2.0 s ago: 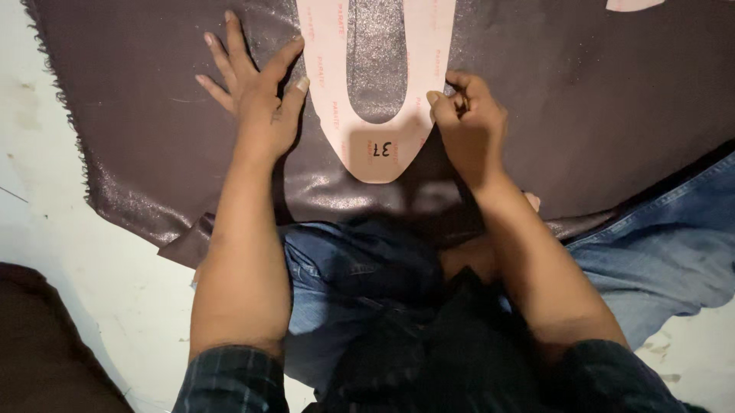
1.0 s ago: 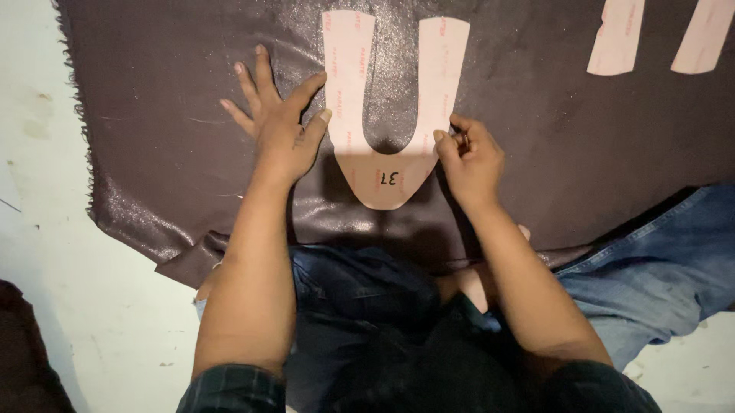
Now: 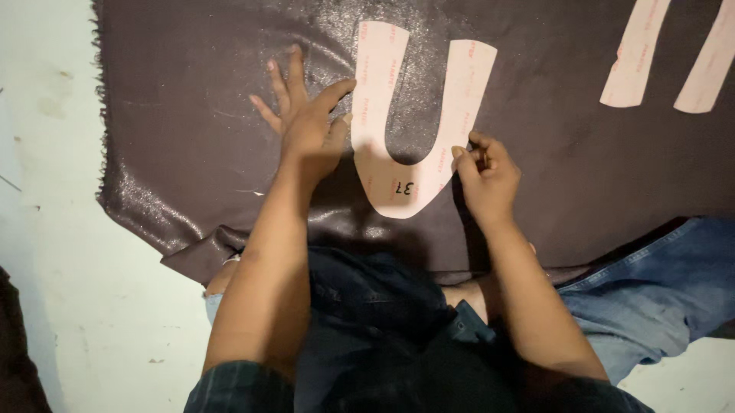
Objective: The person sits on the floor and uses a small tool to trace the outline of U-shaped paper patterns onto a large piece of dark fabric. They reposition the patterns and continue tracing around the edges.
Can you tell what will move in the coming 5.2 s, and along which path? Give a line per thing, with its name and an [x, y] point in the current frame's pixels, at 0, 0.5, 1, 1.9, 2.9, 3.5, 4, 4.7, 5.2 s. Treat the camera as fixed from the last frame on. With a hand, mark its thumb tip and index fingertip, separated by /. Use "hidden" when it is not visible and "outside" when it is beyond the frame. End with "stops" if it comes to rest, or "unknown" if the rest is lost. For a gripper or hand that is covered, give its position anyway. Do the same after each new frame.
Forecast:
right hand: [459, 151]/[470, 137] [461, 148]/[472, 134] [462, 148]/[473, 135] [464, 156]/[480, 122] [471, 151]/[481, 119] stops

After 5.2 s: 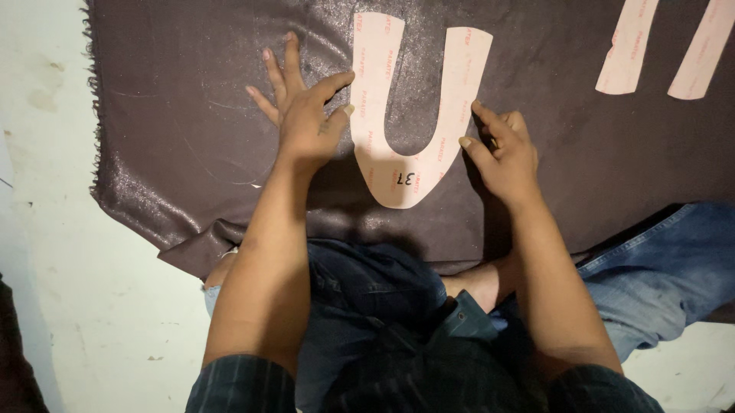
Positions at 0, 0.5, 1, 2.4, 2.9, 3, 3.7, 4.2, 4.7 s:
left hand: [351, 111]/[353, 85] [352, 112]/[352, 84] [350, 112]/[351, 84] [355, 129]/[351, 93] [353, 133]/[354, 96] [353, 133]/[354, 97] [353, 129]/[352, 97] [345, 121]/[348, 90] [342, 105]/[325, 70]
right hand: [463, 142]/[476, 105] [464, 142]/[475, 105] [462, 142]/[475, 104] [461, 156]/[473, 117] [459, 159]/[472, 121] [459, 158]/[472, 121] [458, 156]/[472, 121] [463, 140]/[475, 122] [458, 130]/[472, 110]

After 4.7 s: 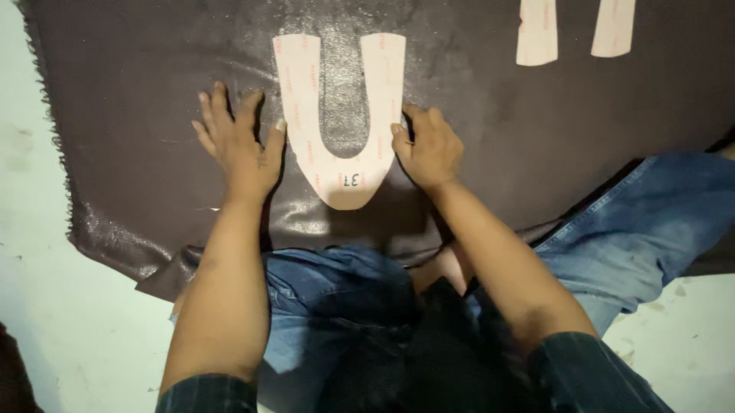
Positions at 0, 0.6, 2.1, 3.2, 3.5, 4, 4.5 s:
left hand: [281, 125]/[261, 96] [290, 137]/[263, 97] [301, 144]/[288, 105] [314, 139]/[301, 102] [314, 139]/[318, 114] [327, 158]/[324, 118] [286, 168]/[302, 97]
right hand: [396, 129]/[405, 108] [391, 130]/[399, 107] [402, 124]/[408, 101] [410, 131]/[415, 91] [413, 131]/[420, 94] [367, 65]/[357, 46] [417, 77]/[435, 45]

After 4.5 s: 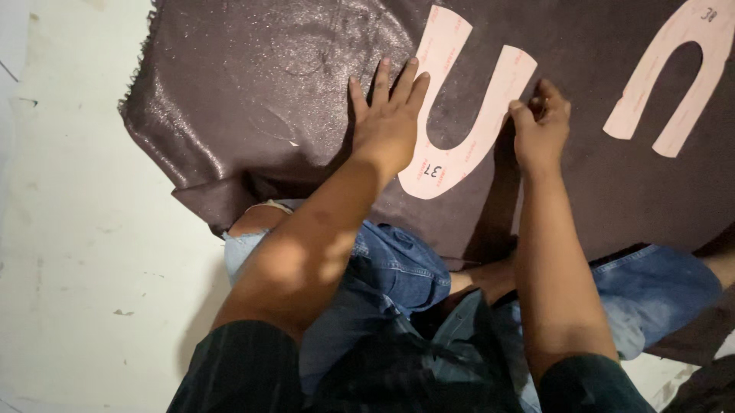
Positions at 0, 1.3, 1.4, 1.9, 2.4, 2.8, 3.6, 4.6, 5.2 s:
thin gold tracing tool: hidden hidden hidden [535, 107] [501, 73] [411, 109] [421, 96] [437, 10] [444, 6]
left hand: [375, 133]/[421, 73] [388, 124]/[414, 72] [388, 123]/[416, 73] [390, 121]/[418, 86] [434, 163]/[420, 111] [423, 193]/[427, 182] [421, 192]/[418, 151] [413, 177]/[419, 125] [419, 179]/[419, 124]
right hand: [515, 103]/[541, 82] [506, 110]/[527, 77] [506, 111]/[528, 77] [508, 109]/[529, 78] [509, 71]/[498, 74] [418, 106]/[420, 104] [418, 86]/[419, 83] [456, 16]/[448, 12] [458, 1]/[455, 7]

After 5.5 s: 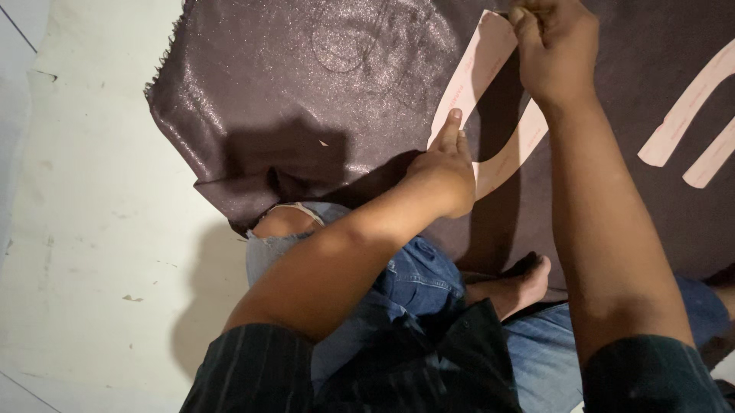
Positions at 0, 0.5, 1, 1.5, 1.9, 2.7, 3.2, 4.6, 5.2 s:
thin gold tracing tool: [512, 11] [504, 14] [540, 36] [530, 53] [512, 73] [496, 95] [496, 92] [535, 161] [533, 159]
left hand: [441, 190]/[453, 129] [442, 190]/[454, 127] [444, 187]/[451, 127] [442, 189]/[453, 130] [440, 185]/[454, 129] [444, 159]/[448, 135] [447, 166]/[448, 139] [448, 171]/[448, 130] [452, 173]/[447, 128]
right hand: [522, 15]/[515, 10] [524, 23]/[520, 25] [550, 38]/[550, 35] [541, 53]/[542, 51] [528, 66]/[529, 66] [502, 107]/[500, 104] [506, 101]/[504, 99] [523, 156]/[524, 156] [524, 157]/[527, 157]

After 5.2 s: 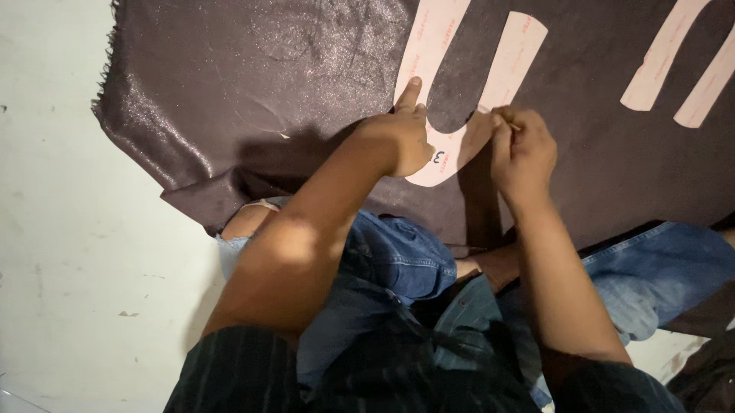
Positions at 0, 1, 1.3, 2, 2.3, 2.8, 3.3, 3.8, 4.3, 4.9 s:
thin gold tracing tool: [505, 122] [501, 104] [530, 52] [535, 48] [544, 26] [546, 23] [562, 27] [561, 29] [563, 41] [524, 120]
right hand: [496, 120]/[499, 120] [508, 97]/[506, 100] [524, 51]/[519, 51] [535, 38]/[530, 40] [545, 23]/[538, 21] [550, 19]/[545, 18] [572, 26]/[566, 24] [578, 30]/[570, 32] [571, 43]/[566, 46] [531, 109]/[529, 116]

